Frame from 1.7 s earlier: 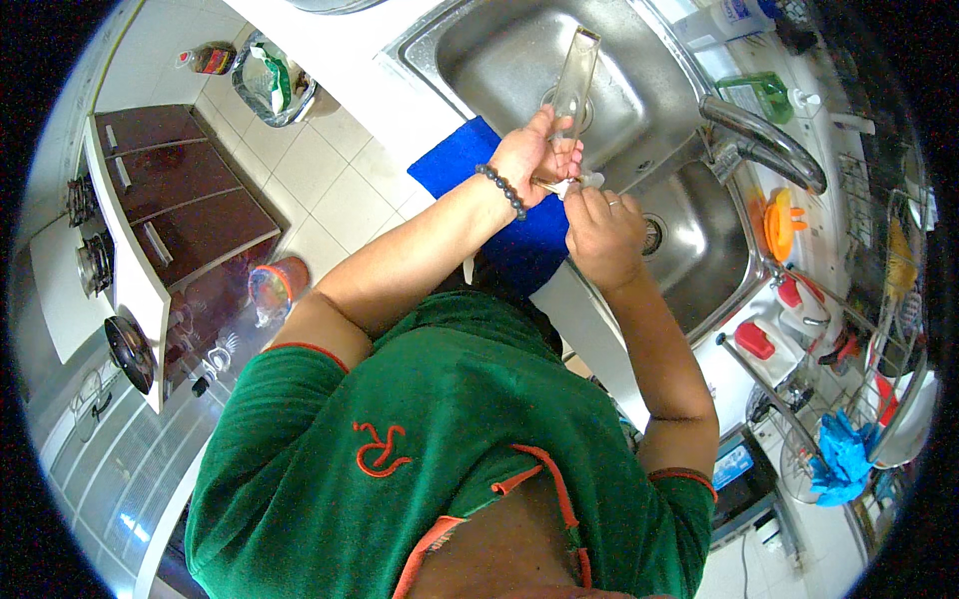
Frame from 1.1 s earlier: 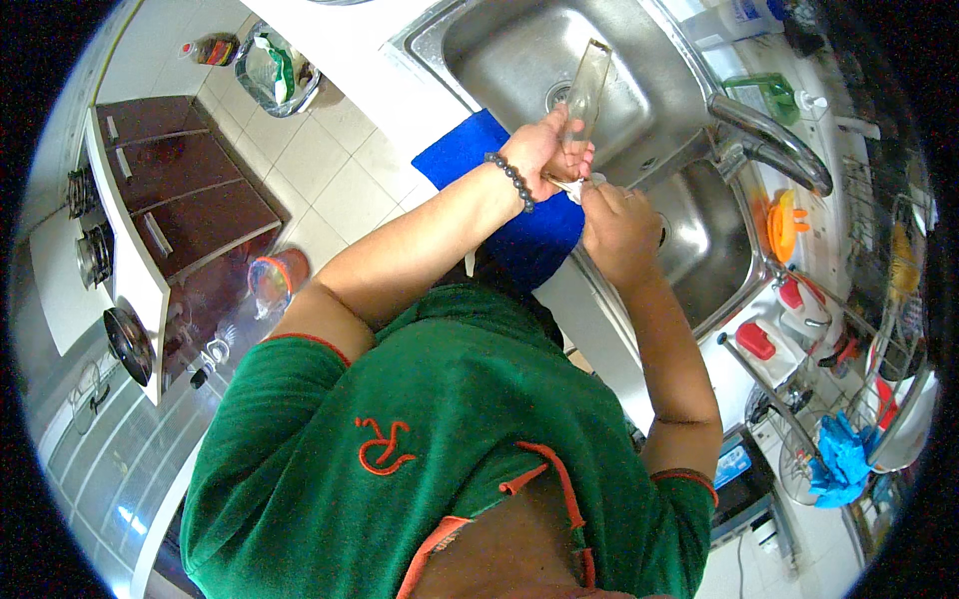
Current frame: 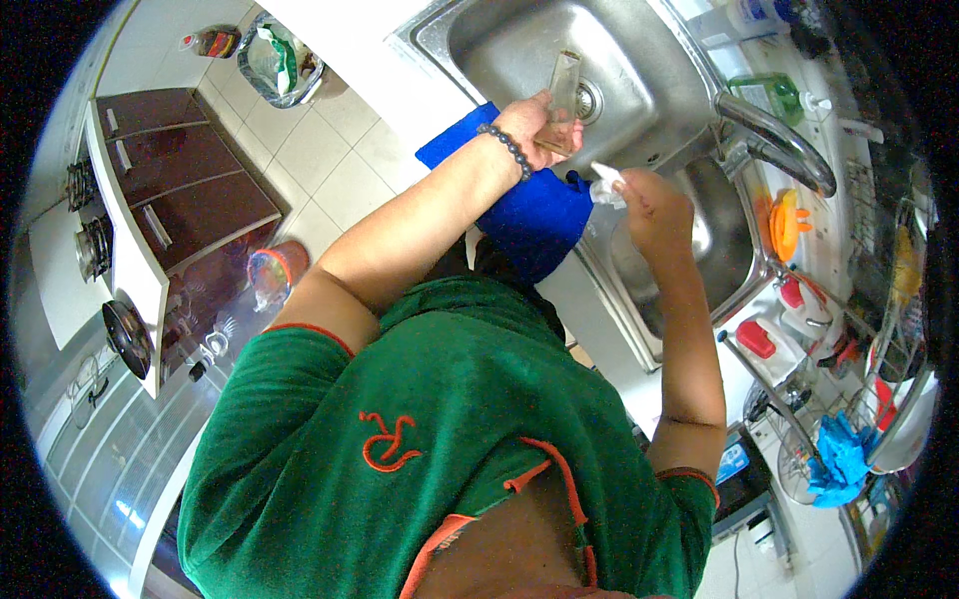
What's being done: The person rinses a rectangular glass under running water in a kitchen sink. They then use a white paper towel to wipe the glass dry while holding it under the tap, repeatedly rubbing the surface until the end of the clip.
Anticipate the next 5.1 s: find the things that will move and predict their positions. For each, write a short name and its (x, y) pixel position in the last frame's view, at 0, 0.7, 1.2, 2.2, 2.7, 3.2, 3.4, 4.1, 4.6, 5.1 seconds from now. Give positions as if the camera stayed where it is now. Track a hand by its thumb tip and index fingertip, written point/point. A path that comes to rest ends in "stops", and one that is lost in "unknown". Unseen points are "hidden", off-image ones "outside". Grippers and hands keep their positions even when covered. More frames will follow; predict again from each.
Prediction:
long clear rectangular glass container: (562, 102) (575, 122) (567, 85) (577, 104) (596, 92) (580, 77) (587, 76) (544, 80) (514, 81) (499, 75)
crumpled white paper towel: (605, 186) (599, 187) (623, 172) (600, 185) (594, 195) (604, 191) (608, 184) (617, 206) (639, 188) (633, 185)
left hand: (541, 94)/(566, 114) (560, 105)/(584, 120) (560, 85)/(575, 104) (596, 102)/(592, 119) (613, 118)/(598, 139) (591, 103)/(599, 121) (579, 100)/(594, 112) (587, 139)/(587, 110) (587, 125)/(580, 113) (583, 124)/(580, 107)
right hand: (617, 184)/(622, 186) (607, 166)/(611, 174) (633, 165)/(637, 175) (608, 181)/(619, 186) (601, 191)/(612, 194) (613, 184)/(625, 192) (620, 183)/(630, 194) (627, 208)/(633, 213) (648, 197)/(651, 196) (646, 192)/(646, 193)

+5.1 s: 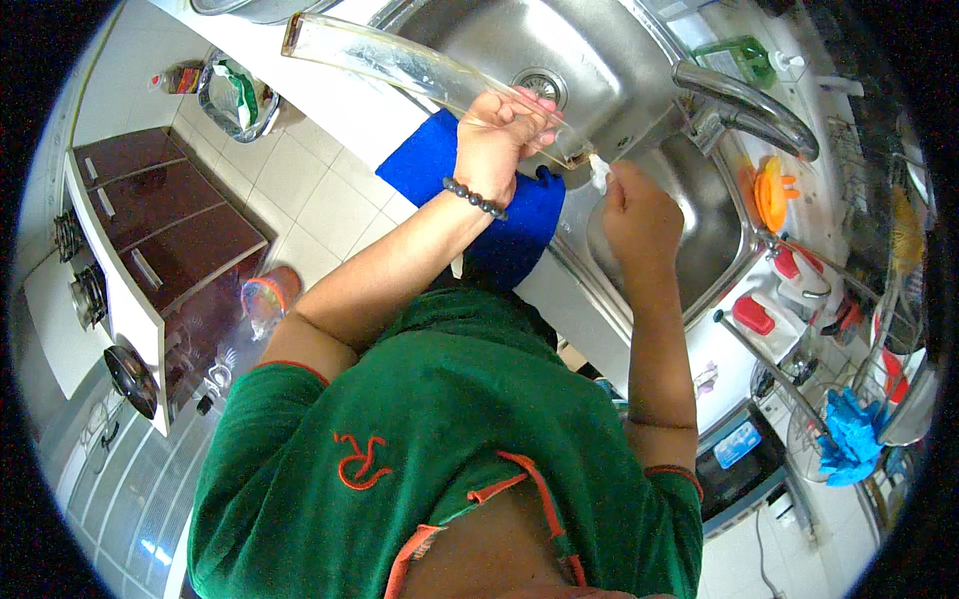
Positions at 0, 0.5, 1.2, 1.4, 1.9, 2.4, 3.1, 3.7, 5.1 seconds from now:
long clear rectangular glass container: (444, 81) (458, 74) (528, 69) (563, 76) (572, 60) (575, 64) (589, 61) (547, 60) (535, 71)
crumpled white paper towel: (599, 174) (599, 176) (587, 181) (579, 179) (577, 178) (585, 190) (588, 158) (598, 160) (585, 162)
left hand: (538, 118)/(532, 100) (544, 120)/(551, 112) (569, 136)/(576, 134) (577, 144)/(583, 144) (574, 141)/(580, 143) (583, 159)/(590, 159) (567, 144)/(574, 146) (565, 139)/(569, 143) (559, 148)/(564, 147)
right hand: (614, 180)/(615, 181) (618, 179)/(617, 177) (594, 179)/(605, 179) (587, 174)/(595, 170) (586, 177)/(592, 171) (607, 188)/(598, 173) (598, 189)/(595, 184) (595, 195)/(597, 189) (603, 180)/(602, 170)

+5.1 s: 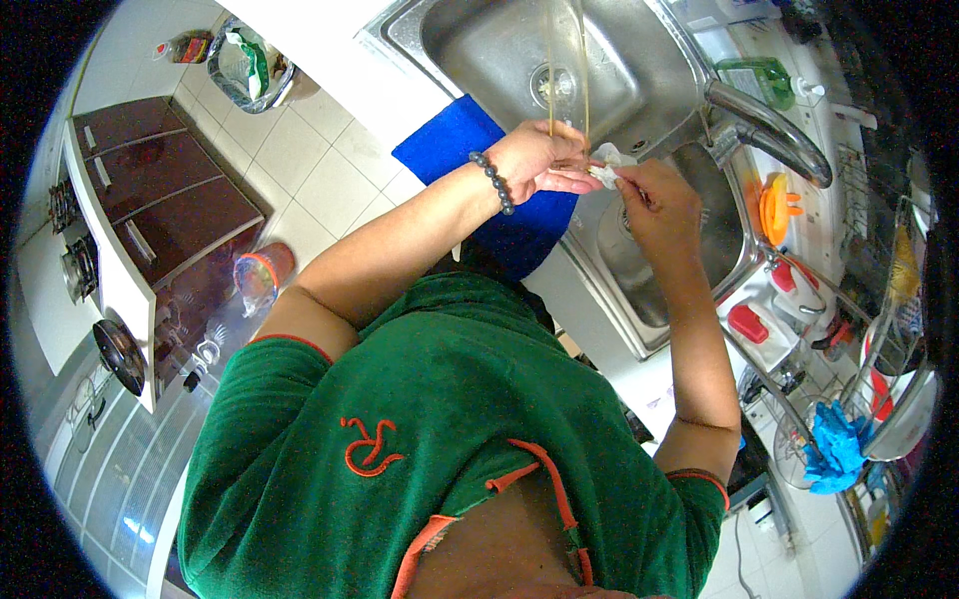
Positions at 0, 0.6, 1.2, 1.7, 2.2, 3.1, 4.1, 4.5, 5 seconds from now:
long clear rectangular glass container: (565, 67) (578, 71) (596, 74) (596, 71) (576, 68) (591, 74) (597, 74) (577, 71) (582, 72)
crumpled white paper towel: (608, 163) (608, 156) (595, 177) (592, 164) (606, 179) (594, 192) (579, 191) stops
right hand: (624, 183)/(623, 173) (618, 200)/(612, 180) (607, 198)/(606, 188) (598, 194)/(598, 187) (619, 189)/(625, 188) (596, 188)/(608, 187) (582, 188)/(586, 181) (603, 188)/(606, 180) (607, 187)/(606, 191)

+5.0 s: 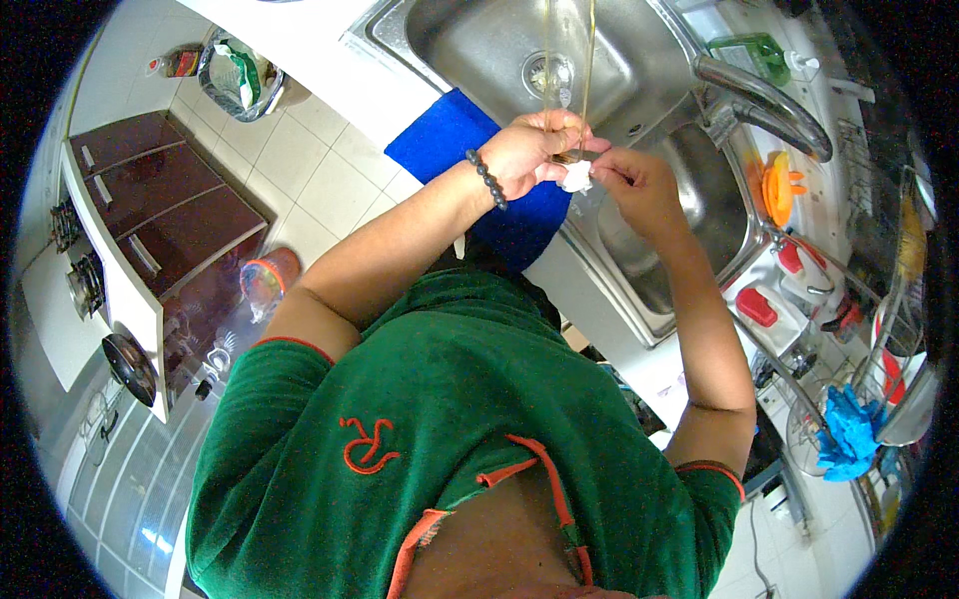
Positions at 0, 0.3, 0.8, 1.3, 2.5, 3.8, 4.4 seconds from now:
long clear rectangular glass container: (568, 57) (582, 57) (575, 51) (561, 46) (528, 41) (567, 85) (518, 127)
crumpled white paper towel: (577, 177) (574, 178) (573, 177) (568, 169) (557, 145) (610, 115) (571, 89)
left hand: (578, 130)/(588, 135) (576, 132)/(585, 138) (574, 129)/(586, 133) (571, 117)/(582, 122) (552, 102)/(563, 105) (554, 184)/(564, 163) (550, 93)/(551, 79)
right hand: (601, 173)/(601, 176) (594, 170)/(594, 174) (603, 173)/(604, 173) (598, 173)/(598, 170) (588, 167)/(595, 161) (628, 108)/(630, 129) (566, 90)/(571, 103)

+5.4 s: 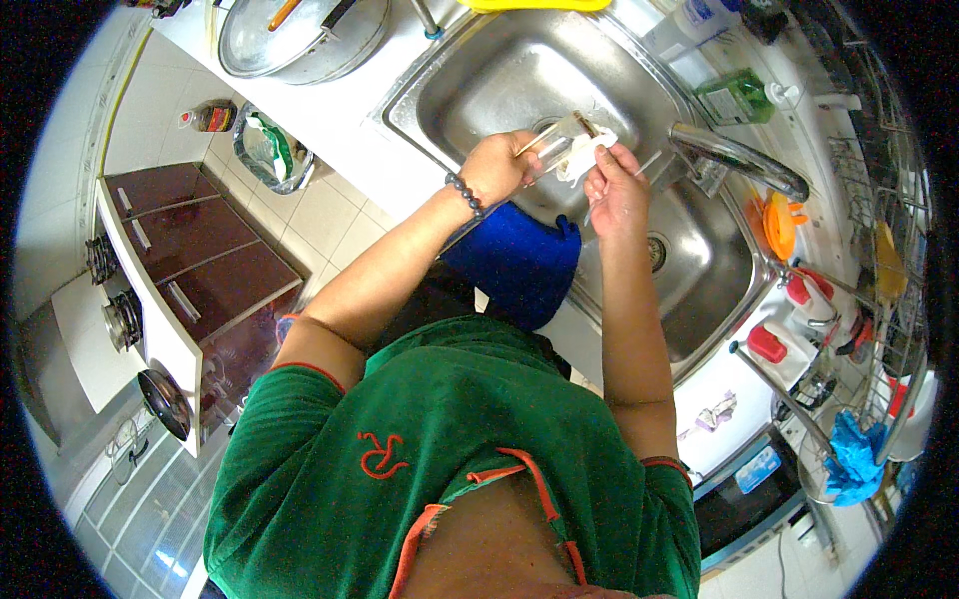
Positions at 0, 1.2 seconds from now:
crumpled white paper towel: (581, 156) (586, 180)
left hand: (543, 151)/(544, 160) (578, 155)/(581, 161)
right hand: (599, 149)/(600, 144) (594, 166)/(591, 162)

